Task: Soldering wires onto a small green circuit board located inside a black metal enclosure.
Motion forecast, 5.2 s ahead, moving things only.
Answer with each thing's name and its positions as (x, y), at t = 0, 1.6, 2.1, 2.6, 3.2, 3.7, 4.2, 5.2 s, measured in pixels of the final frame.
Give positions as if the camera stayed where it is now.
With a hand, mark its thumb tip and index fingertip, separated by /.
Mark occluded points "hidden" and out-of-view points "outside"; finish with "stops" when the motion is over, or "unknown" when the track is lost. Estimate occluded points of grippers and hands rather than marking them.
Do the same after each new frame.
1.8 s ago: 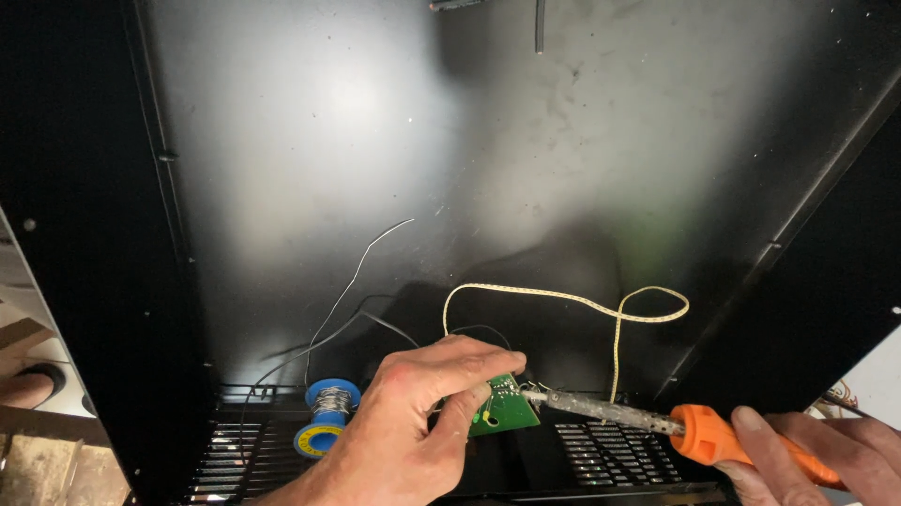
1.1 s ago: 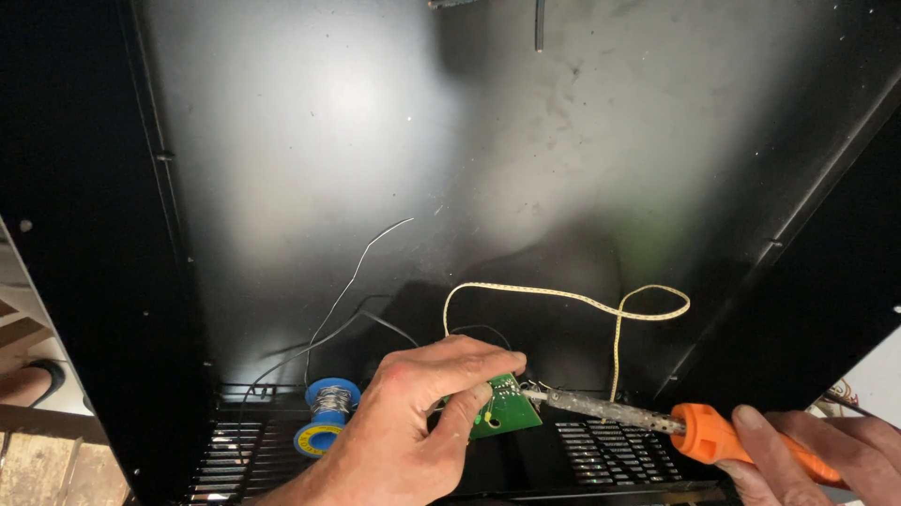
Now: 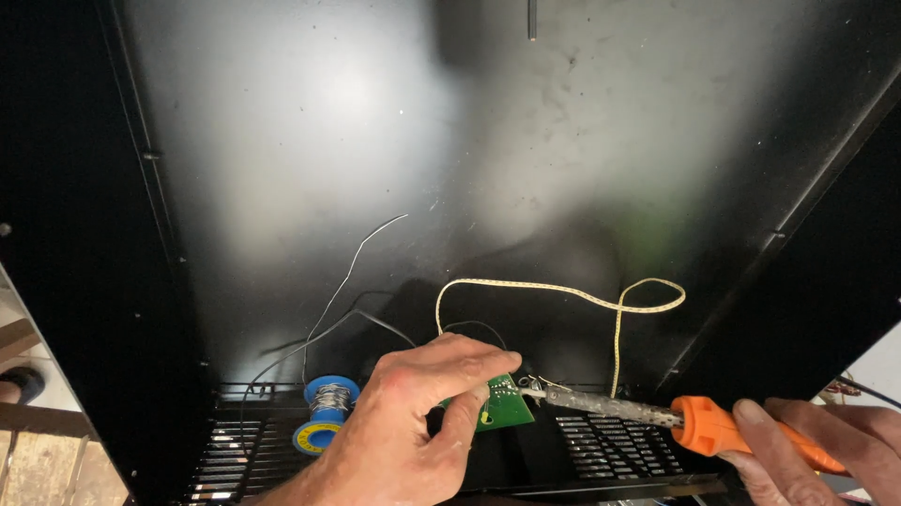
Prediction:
orange-handled soldering iron: (687, 422) outside hidden hidden hidden hidden hidden hidden
small green circuit board with round hole: (503, 405) hidden (521, 382) (519, 391) (536, 394) stops
right hand: (730, 454)/(747, 398) outside unknown

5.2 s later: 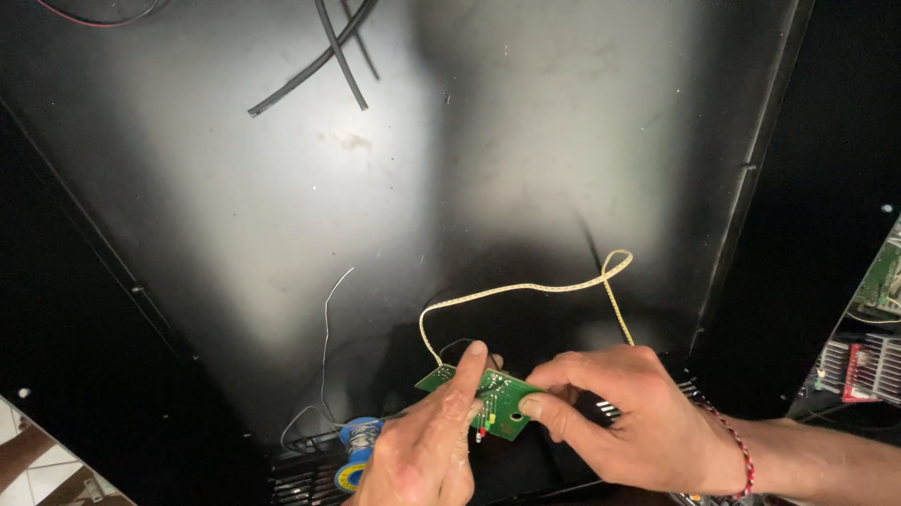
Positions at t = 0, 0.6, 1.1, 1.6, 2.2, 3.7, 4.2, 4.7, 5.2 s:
left hand: (461, 406)/(478, 345) (481, 402)/(491, 354) (484, 400)/(494, 360) (482, 403)/(495, 366) (474, 409)/(488, 369) (472, 410)/(474, 360) (473, 413)/(468, 357) (473, 408)/(438, 334) (440, 415)/(481, 359)

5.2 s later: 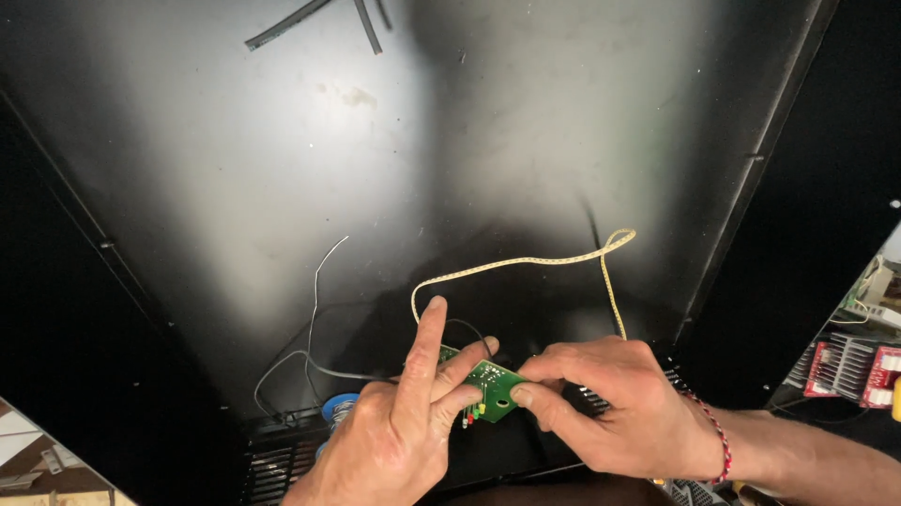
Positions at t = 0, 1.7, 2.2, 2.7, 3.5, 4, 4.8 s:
orange-handled soldering iron: hidden outside outside (791, 366) (651, 361) (643, 361) (633, 339)
small green circuit board with round hole: (494, 392) hidden (544, 341) (485, 376) (480, 378) (477, 379) (486, 370)
left hand: (430, 396)/(476, 340) (459, 357)/(474, 329) (515, 339)/(525, 297) (467, 373)/(472, 335) (457, 381)/(471, 346) (454, 378)/(468, 351) (465, 377)/(463, 335)
right hand: (517, 390)/(518, 389) outside unknown

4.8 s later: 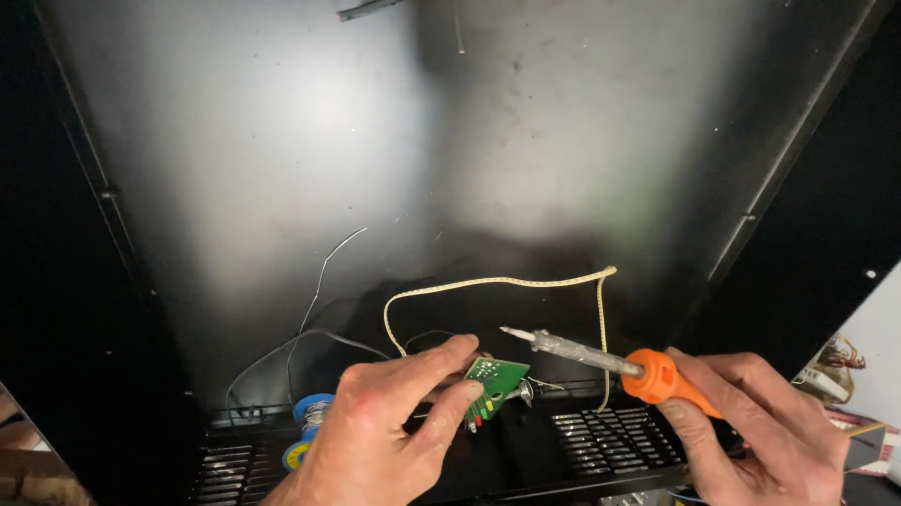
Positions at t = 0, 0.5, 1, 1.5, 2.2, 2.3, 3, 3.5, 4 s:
orange-handled soldering iron: (636, 371) (624, 353) (561, 327) (554, 334) (537, 324) (537, 325) (549, 374) (513, 373) (488, 367)
small green circuit board with round hole: (494, 384) (510, 403) (503, 405) (502, 402) (523, 402) (525, 413) (524, 449) (531, 453) (539, 443)
thin dark grey wire: (314, 332) (314, 332) (314, 332) (314, 332) (314, 332) (314, 332) (295, 339) stops
left hand: (473, 389)/(475, 346) (487, 391)/(490, 352) (484, 392)/(485, 357) (480, 391)/(485, 356) (470, 387)/(484, 348) (458, 373)/(477, 338) (486, 405)/(495, 430) (474, 398)/(495, 396) (488, 434)/(512, 409)
right hand: (649, 379)/(665, 354) (605, 418)/(609, 394) (542, 393)/(553, 385) (540, 384)/(550, 373) (552, 374)/(579, 361) (552, 377)/(576, 367) (557, 403)/(568, 399) (548, 406)/(554, 395) (554, 404)/(557, 376)

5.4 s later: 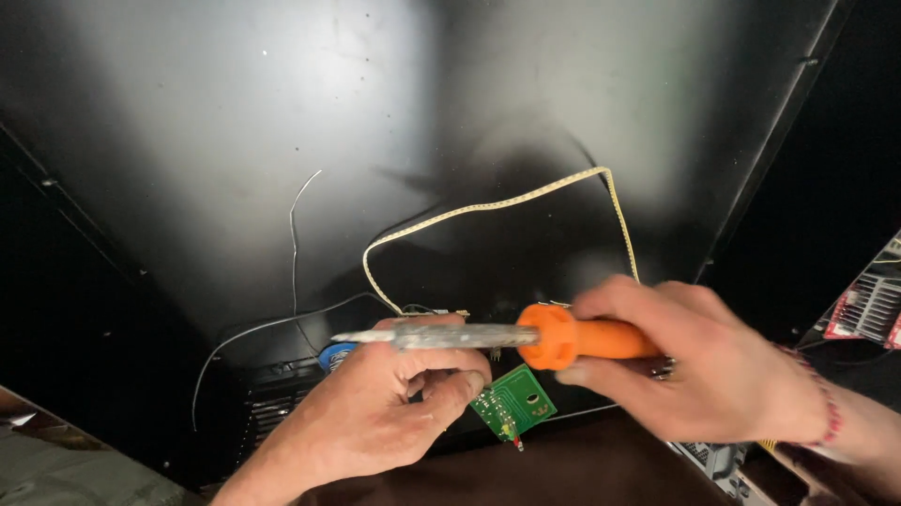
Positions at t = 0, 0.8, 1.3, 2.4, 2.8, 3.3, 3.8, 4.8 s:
orange-handled soldering iron: (529, 336) (650, 368) (641, 365) (640, 365) (640, 366) (651, 372) stops
small green circuit board with round hole: (514, 402) (491, 408) stops
thin dark grey wire: (303, 316) (274, 326) (268, 326) stops
left hand: (469, 376)/(471, 411) (461, 369)/(456, 409) (457, 369)/(439, 412) (455, 369)/(438, 412) (454, 369)/(431, 409) (454, 367)/(434, 407) (455, 367)/(437, 407) (450, 385)/(443, 419)
right hand: (569, 376)/(575, 329) (697, 387)/(666, 321) (688, 389)/(659, 321) (690, 379)/(659, 316) (691, 384)/(659, 318) (700, 407)/(674, 330) (697, 406)/(675, 328) (691, 411)/(671, 328)

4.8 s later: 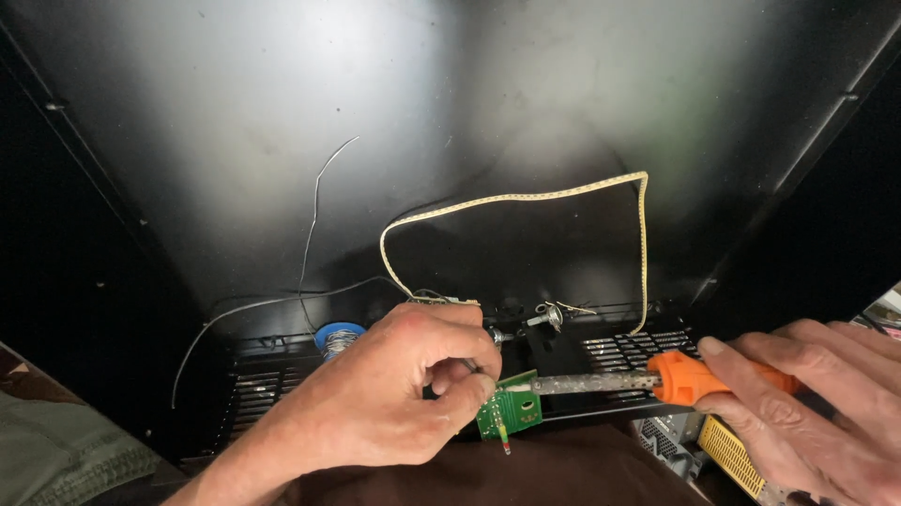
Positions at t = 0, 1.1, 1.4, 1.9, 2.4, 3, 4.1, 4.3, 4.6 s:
orange-handled soldering iron: (663, 379) (660, 378) (662, 379) (666, 379) (689, 352) (696, 328) (690, 303) (685, 310) (679, 312)
small green circuit board with round hole: (510, 406) (511, 404) (512, 405) (512, 405) (511, 401) (507, 323) (513, 317) stops
blue spool of solder: (338, 342) (338, 342) (338, 342) (338, 342) (338, 342) (338, 342) (338, 342) (338, 342) (379, 360)
thin dark grey wire: (296, 297) (306, 290) (309, 290) (308, 291) (305, 291) (312, 278) (354, 254) stops
left hand: (473, 377)/(465, 410) (457, 378)/(440, 406) (460, 379)/(443, 408) (458, 382)/(450, 410) (466, 367)/(467, 399) (463, 316)/(471, 340) (364, 371)/(327, 362) (394, 380)/(323, 346) (352, 393)/(330, 366)
right hand: (702, 423)/(695, 341) (706, 427)/(694, 338) (707, 428)/(693, 334) (714, 421)/(700, 335) (727, 384)/(734, 313) (731, 349)/(748, 295) (732, 320)/(741, 281) (735, 338)/(739, 284) (723, 339)/(734, 280)

